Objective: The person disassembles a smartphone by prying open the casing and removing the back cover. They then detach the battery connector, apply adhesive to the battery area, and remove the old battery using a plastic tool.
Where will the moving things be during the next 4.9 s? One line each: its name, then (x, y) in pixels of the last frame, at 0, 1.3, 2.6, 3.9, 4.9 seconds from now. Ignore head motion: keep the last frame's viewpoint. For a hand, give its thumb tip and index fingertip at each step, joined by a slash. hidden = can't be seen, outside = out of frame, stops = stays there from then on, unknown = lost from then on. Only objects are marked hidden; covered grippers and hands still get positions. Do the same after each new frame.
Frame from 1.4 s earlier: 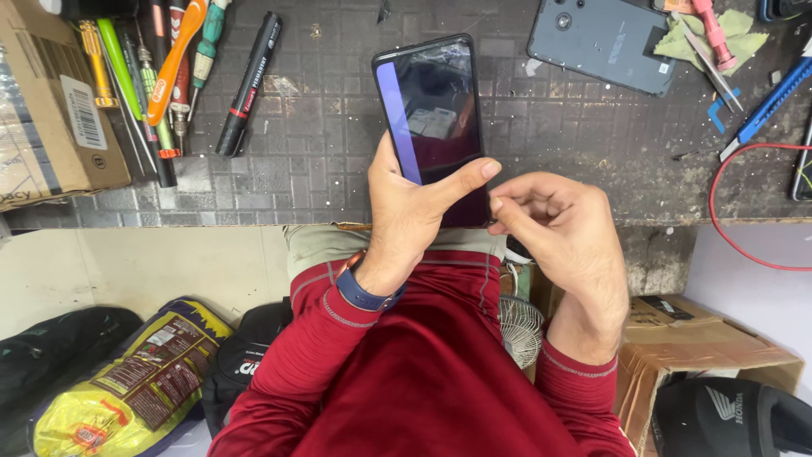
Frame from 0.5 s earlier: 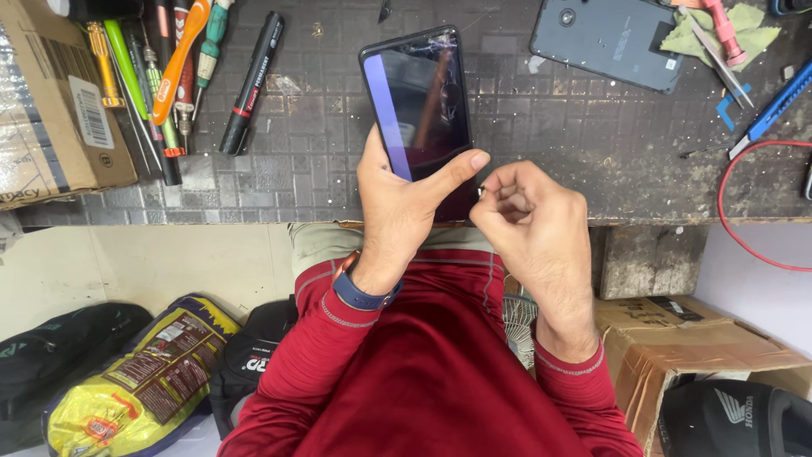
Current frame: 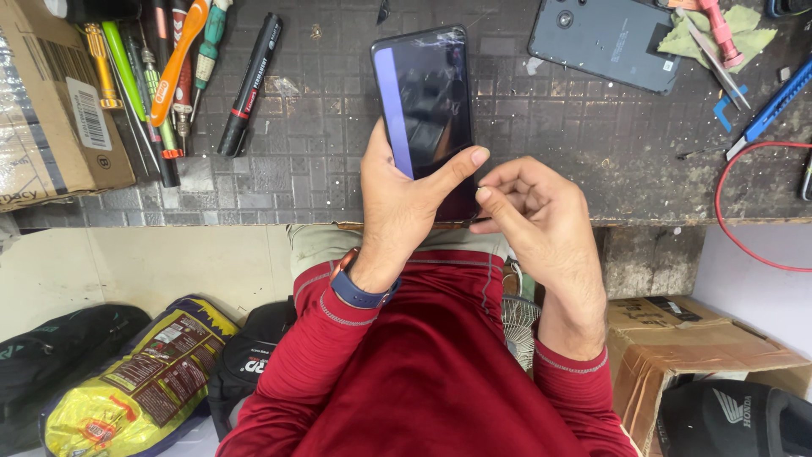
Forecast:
smartphone with cracked screen: (426, 121) (366, 145) (417, 171) (425, 171) (442, 177)
small SIM card tray: (477, 211) (552, 93) stops
left hand: (479, 149)/(440, 114) (404, 170)/(378, 134) (436, 198)/(430, 156) (443, 208)/(435, 150) (453, 236)/(452, 161)
right hand: (483, 189)/(481, 184) (580, 78)/(584, 72) (446, 245)/(449, 240) (445, 240)/(452, 240) (474, 181)/(472, 173)

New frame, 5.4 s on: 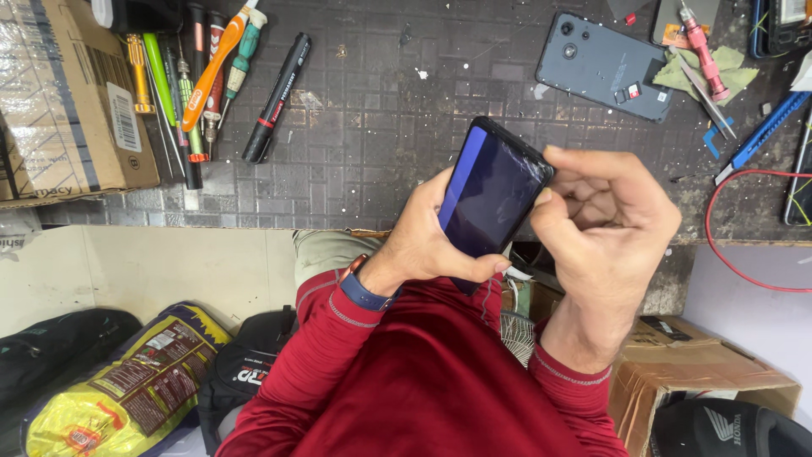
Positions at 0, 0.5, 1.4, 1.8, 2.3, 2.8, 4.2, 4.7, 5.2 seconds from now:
smartphone with cracked screen: (492, 197) (497, 214) (512, 182) (533, 150) (495, 181) (482, 212) stops
left hand: (500, 266)/(502, 178) (499, 277)/(519, 197) (497, 243)/(482, 178) (510, 185)/(470, 113) (476, 160)/(497, 163) (470, 166)/(486, 190) (500, 184)/(492, 175) (503, 186)/(494, 162) (508, 202)/(483, 157)
right hand: (546, 183)/(559, 149) (567, 205)/(573, 213) (594, 177)/(574, 149) (571, 162)/(594, 156) (492, 240)/(535, 235) (486, 297)/(512, 267) (508, 296)/(528, 283) (519, 287)/(536, 290) (531, 291)/(546, 284)

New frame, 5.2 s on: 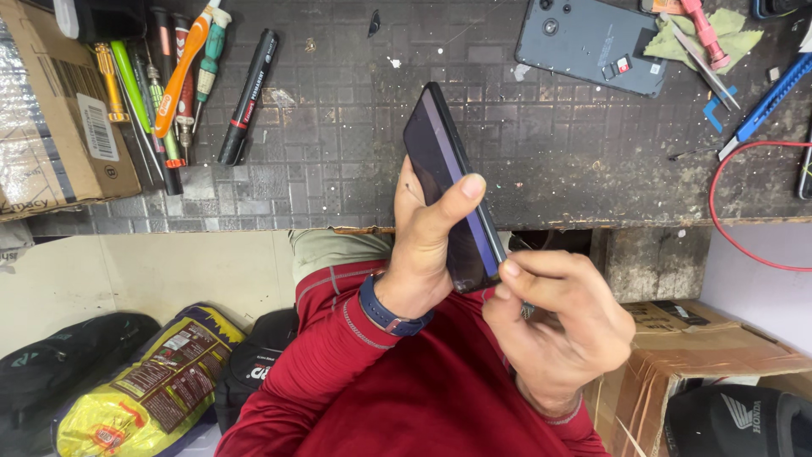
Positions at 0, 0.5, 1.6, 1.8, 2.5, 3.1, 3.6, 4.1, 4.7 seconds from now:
smartphone with cracked screen: (453, 188) (456, 179) (465, 126) (459, 125) (458, 128) (459, 144) (467, 141) (470, 138) (477, 140)
black phone midframe: hidden (467, 177) (471, 121) (462, 121) (462, 123) (463, 141) (487, 141) (492, 138) (502, 130)
left hand: (475, 179)/(454, 133) (488, 197)/(447, 115) (483, 141)/(426, 56) (475, 135)/(427, 60) (469, 151)/(426, 64) (486, 178)/(420, 73) (505, 186)/(431, 75) (503, 190)/(438, 80) (519, 198)/(453, 79)
right hand: (501, 270)/(512, 262) (515, 285)/(527, 248) (521, 216)/(527, 188) (513, 213)/(515, 188) (508, 220)/(526, 179) (516, 188)/(518, 136) (506, 165)/(500, 124) (505, 153)/(511, 131) (511, 124)/(513, 78)

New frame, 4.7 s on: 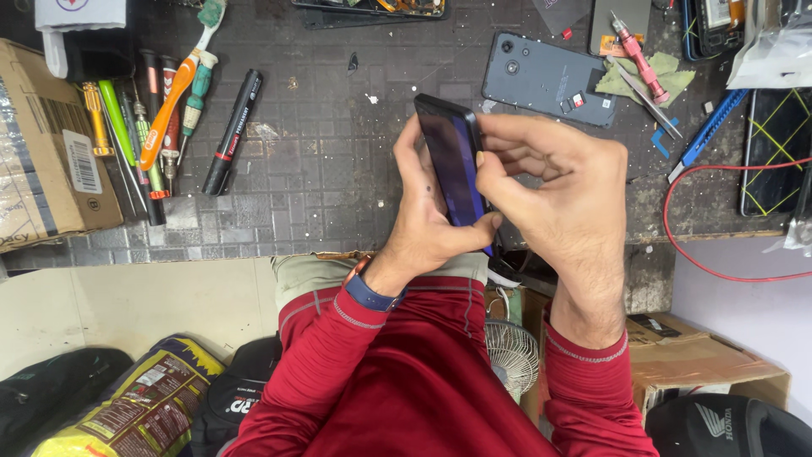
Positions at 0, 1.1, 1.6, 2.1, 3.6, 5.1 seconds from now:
smartphone with cracked screen: (453, 168) (463, 163) (462, 163) (463, 167) (383, 174) (418, 174)
black phone midframe: (475, 159) (499, 156) (498, 159) (476, 140) (385, 177) (424, 171)
left hand: (494, 220)/(429, 112) (504, 226)/(425, 112) (498, 220)/(418, 107) (494, 210)/(413, 113) (344, 125)/(423, 132) (421, 134)/(410, 118)
right hand: (482, 154)/(481, 114) (507, 133)/(517, 160) (506, 130)/(515, 164) (523, 154)/(529, 177) (397, 228)/(406, 228) (440, 254)/(455, 259)

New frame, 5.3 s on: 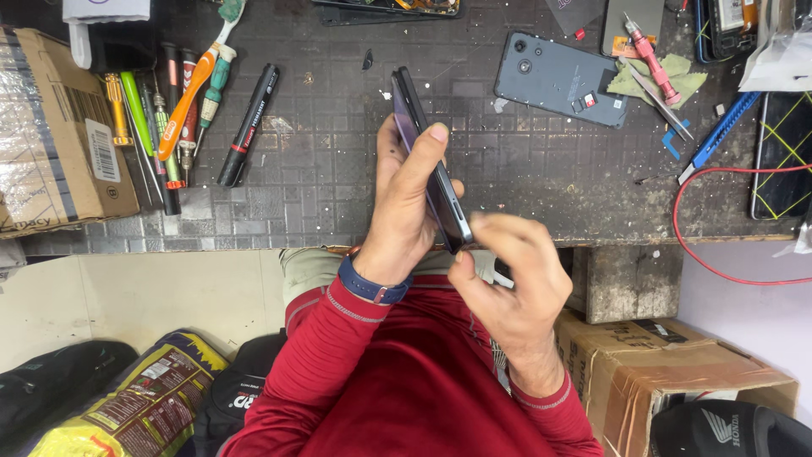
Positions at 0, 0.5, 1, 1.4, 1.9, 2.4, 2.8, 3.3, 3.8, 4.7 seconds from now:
smartphone with cracked screen: (431, 163) (438, 132) (433, 124) (431, 131) (405, 134) (405, 132) (407, 127) (406, 131) (409, 139) (418, 148)
black phone midframe: (438, 160) (448, 128) (440, 122) (437, 129) (408, 138) (408, 135) (411, 129) (415, 130) (432, 134) (451, 138)
left hand: (438, 129)/(423, 112) (449, 102)/(423, 75) (448, 106)/(406, 61) (452, 117)/(402, 53) (355, 98)/(400, 60) (354, 98)/(411, 50) (363, 91)/(417, 54) (366, 92)/(417, 57) (379, 96)/(431, 85) (411, 117)/(421, 77)
right hand: (464, 247)/(486, 229) (478, 217)/(486, 210) (476, 212)/(486, 199) (476, 219)/(487, 204) (450, 224)/(475, 195) (465, 212)/(469, 191) (465, 209)/(462, 189) (472, 202)/(466, 185) (489, 201)/(488, 169) (485, 186)/(517, 151)

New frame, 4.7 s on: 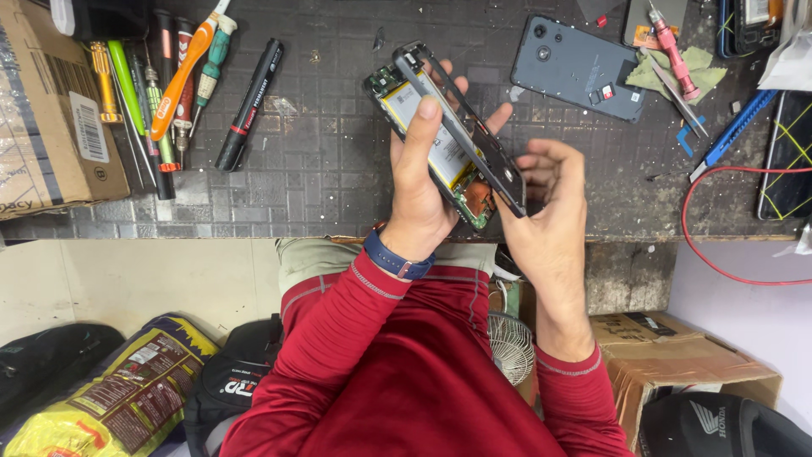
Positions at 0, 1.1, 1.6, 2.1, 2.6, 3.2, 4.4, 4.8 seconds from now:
smartphone with cracked screen: (431, 140) (445, 147) (450, 151) (451, 151) (451, 151) (447, 151) (403, 207) (407, 194)
black phone midframe: (464, 129) (478, 140) (484, 145) (480, 144) (485, 145) (484, 144) (603, 70) (589, 72)
left hand: (428, 107)/(437, 64) (435, 109)/(461, 61) (443, 122)/(466, 75) (443, 121)/(470, 72) (445, 121)/(468, 77) (443, 120)/(465, 72) (373, 183)/(416, 109) (363, 174)/(383, 99)
right hand: (498, 182)/(533, 146) (497, 181)/(495, 181) (494, 184)/(496, 186) (493, 179)/(494, 188) (503, 183)/(499, 177) (495, 179)/(502, 166) (622, 128)/(664, 110) (505, 236)/(473, 209)

